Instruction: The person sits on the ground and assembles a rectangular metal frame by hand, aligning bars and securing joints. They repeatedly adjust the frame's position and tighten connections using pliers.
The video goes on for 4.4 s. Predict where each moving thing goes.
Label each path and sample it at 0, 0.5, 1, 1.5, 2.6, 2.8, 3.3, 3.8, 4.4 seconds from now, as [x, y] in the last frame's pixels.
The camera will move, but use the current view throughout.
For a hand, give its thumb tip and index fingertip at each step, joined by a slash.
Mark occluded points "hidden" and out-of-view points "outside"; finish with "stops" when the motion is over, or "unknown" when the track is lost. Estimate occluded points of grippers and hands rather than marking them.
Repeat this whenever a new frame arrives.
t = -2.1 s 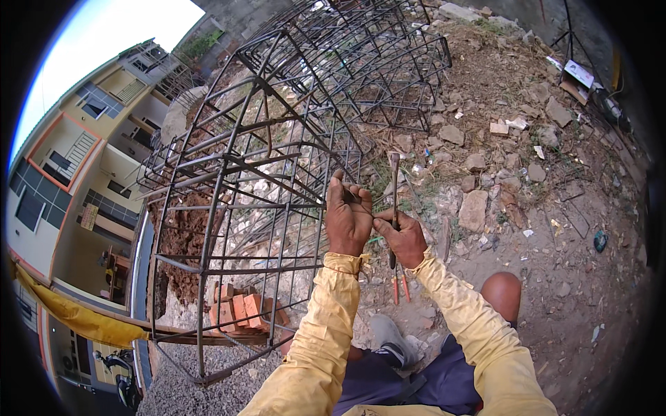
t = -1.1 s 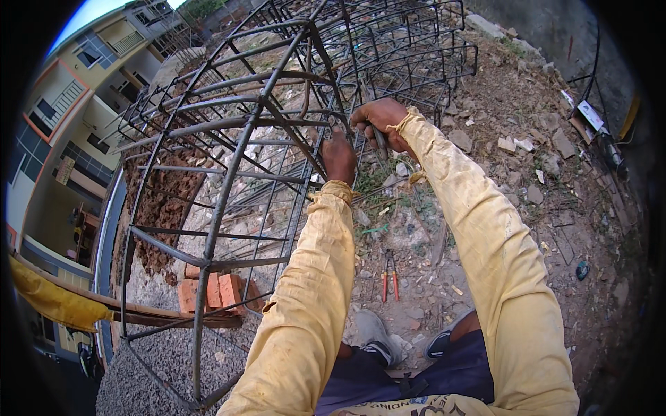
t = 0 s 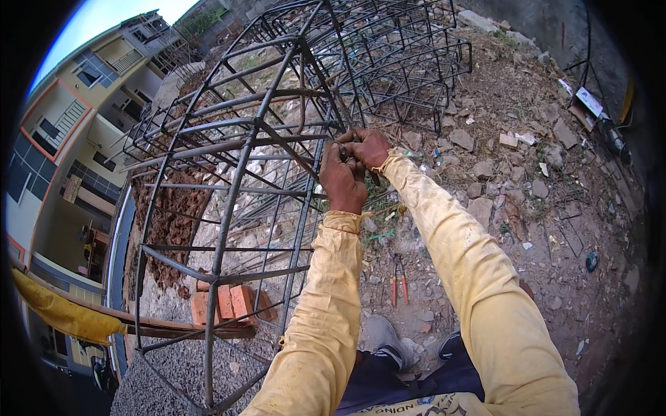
steel pincers: [354, 140] [354, 137] [343, 111] hidden [368, 147] [364, 146] [368, 142] [362, 130] [376, 145]
left hand: [337, 145]/[341, 134] [337, 146]/[333, 138] [336, 145]/[338, 140] [340, 141]/[341, 137] [324, 169]/[309, 158] [324, 170]/[309, 160] [326, 171]/[312, 160] stops
right hand: [340, 149]/[339, 143] [349, 150]/[348, 141] [338, 135]/[345, 128] [342, 145]/[340, 147] [391, 163]/[372, 145] [387, 161]/[369, 144] [391, 150]/[393, 135] [385, 133]/[388, 126] [377, 168]/[394, 162]

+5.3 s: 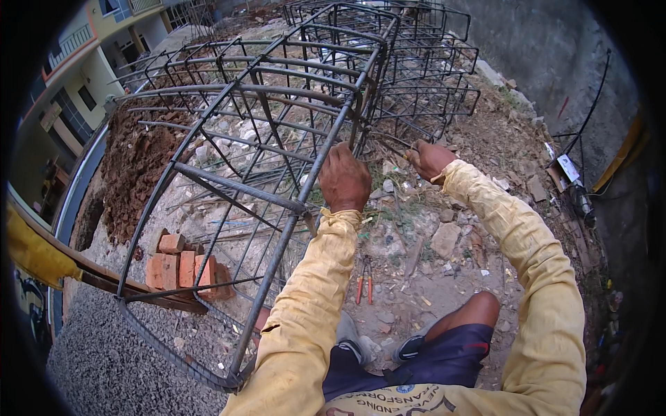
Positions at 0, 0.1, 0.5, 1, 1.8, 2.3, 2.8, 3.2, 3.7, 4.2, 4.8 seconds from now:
steel pincers: [395, 145] [396, 148] [398, 149] [390, 157] [386, 157] [385, 206] [469, 151] [414, 140] [395, 143] [375, 131] [359, 134]
left hand: [357, 159]/[347, 146] [355, 160]/[346, 148] [355, 161]/[347, 150] [346, 163]/[340, 154] [344, 163]/[335, 155] [350, 160]/[331, 141] [345, 109]/[348, 113] [337, 113]/[347, 119] [338, 126]/[345, 119] [337, 117]/[348, 126] [340, 118]/[348, 126]
right hand: [406, 160]/[425, 160] [403, 170]/[421, 168] [418, 173]/[421, 152] [403, 181]/[411, 159] [397, 174]/[406, 165] [411, 219]/[418, 221] [469, 181]/[456, 171] [419, 140]/[418, 136] [393, 150]/[391, 146] [361, 149]/[368, 146] [342, 142]/[347, 140]

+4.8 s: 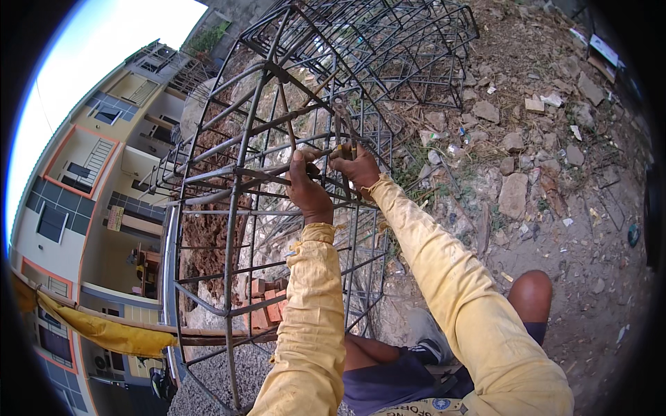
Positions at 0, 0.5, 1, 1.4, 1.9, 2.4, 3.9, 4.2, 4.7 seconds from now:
steel pincers: [344, 142] [342, 139] [343, 123] [350, 123] [355, 142] [359, 133] [357, 153] [358, 147] [356, 147]
right hand: [330, 162]/[337, 154] [330, 156]/[337, 149] [341, 144]/[350, 136] [336, 140]/[342, 138] [338, 148]/[345, 147] [345, 142]/[349, 139] [347, 157]/[344, 160] [351, 152]/[353, 157] [346, 154]/[344, 150]

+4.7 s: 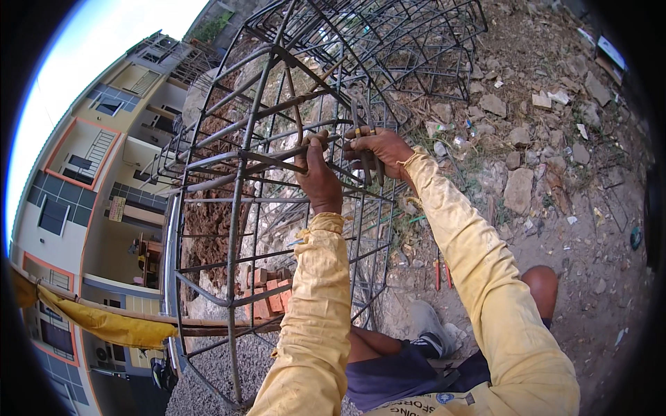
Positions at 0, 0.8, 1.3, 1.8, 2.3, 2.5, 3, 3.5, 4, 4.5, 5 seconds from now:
steel pincers: [363, 136] [358, 123] [358, 122] [377, 118] [373, 116] [373, 114] [376, 107] [370, 103] [419, 97] [364, 115] [361, 127]
thin tie wire: [338, 140] [338, 139] [338, 137] [338, 133] [339, 130] [338, 130] [345, 132] [352, 130] [363, 134] [365, 136] hidden
right hand: [353, 142]/[350, 139] [349, 144]/[356, 144] [351, 139]/[364, 130] [350, 128]/[353, 130] [355, 128]/[359, 121] [354, 128]/[357, 121] [359, 135]/[360, 120] [361, 129]/[357, 122] [398, 95]/[395, 89] [368, 129]/[371, 122] [366, 142]/[367, 134]

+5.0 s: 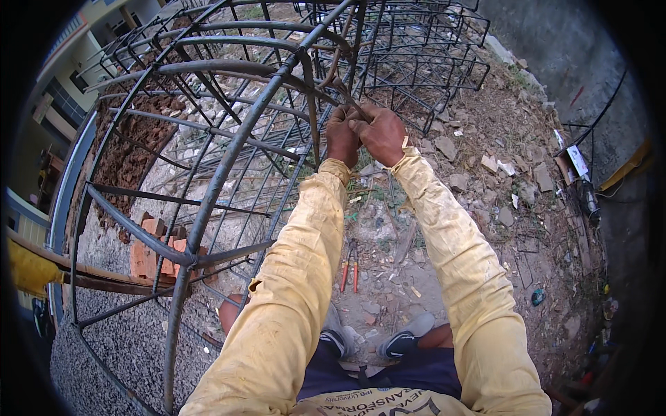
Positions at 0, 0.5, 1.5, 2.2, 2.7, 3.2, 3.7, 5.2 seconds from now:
steel pincers: [356, 107] [360, 113] [352, 113] [360, 111] [367, 97] [369, 96] [369, 86] [337, 147]
left hand: [356, 109]/[357, 108] [339, 111]/[348, 107] [341, 111]/[346, 107] [333, 114]/[343, 107] [336, 111]/[342, 93] [339, 109]/[342, 98] [336, 114]/[342, 110] [261, 82]/[252, 79]
right hand: [355, 122]/[357, 116] [353, 130]/[353, 124] [346, 130]/[347, 122] [356, 127]/[355, 121] [361, 117]/[362, 113] [362, 118]/[360, 111] [369, 97]/[376, 92] [326, 126]/[324, 134]

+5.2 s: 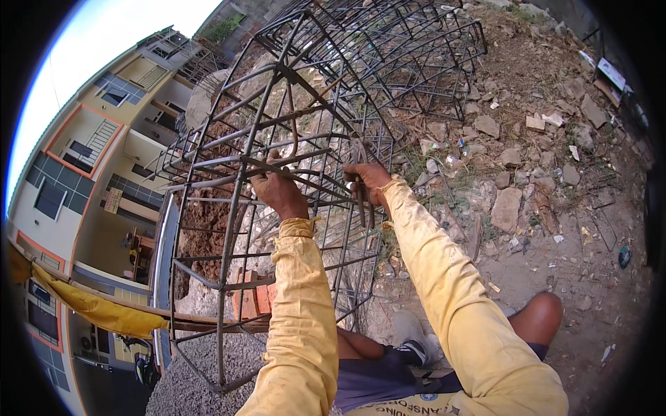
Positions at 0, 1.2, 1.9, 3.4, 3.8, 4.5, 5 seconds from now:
steel pincers: [361, 179] [356, 186] [431, 198] [370, 152] [366, 152] [375, 157] [363, 191]
left hand: [268, 162]/[263, 160] [318, 146]/[320, 150] [333, 145]/[338, 141] [338, 137]/[328, 142] [332, 139]/[324, 145] [334, 142]/[327, 149] [336, 144]/[335, 140]
right hand: [343, 166]/[346, 172] [339, 177]/[341, 184] [418, 188]/[420, 184] [382, 171]/[367, 160] [382, 166]/[369, 155] [384, 164]/[404, 162] [353, 189]/[366, 207]

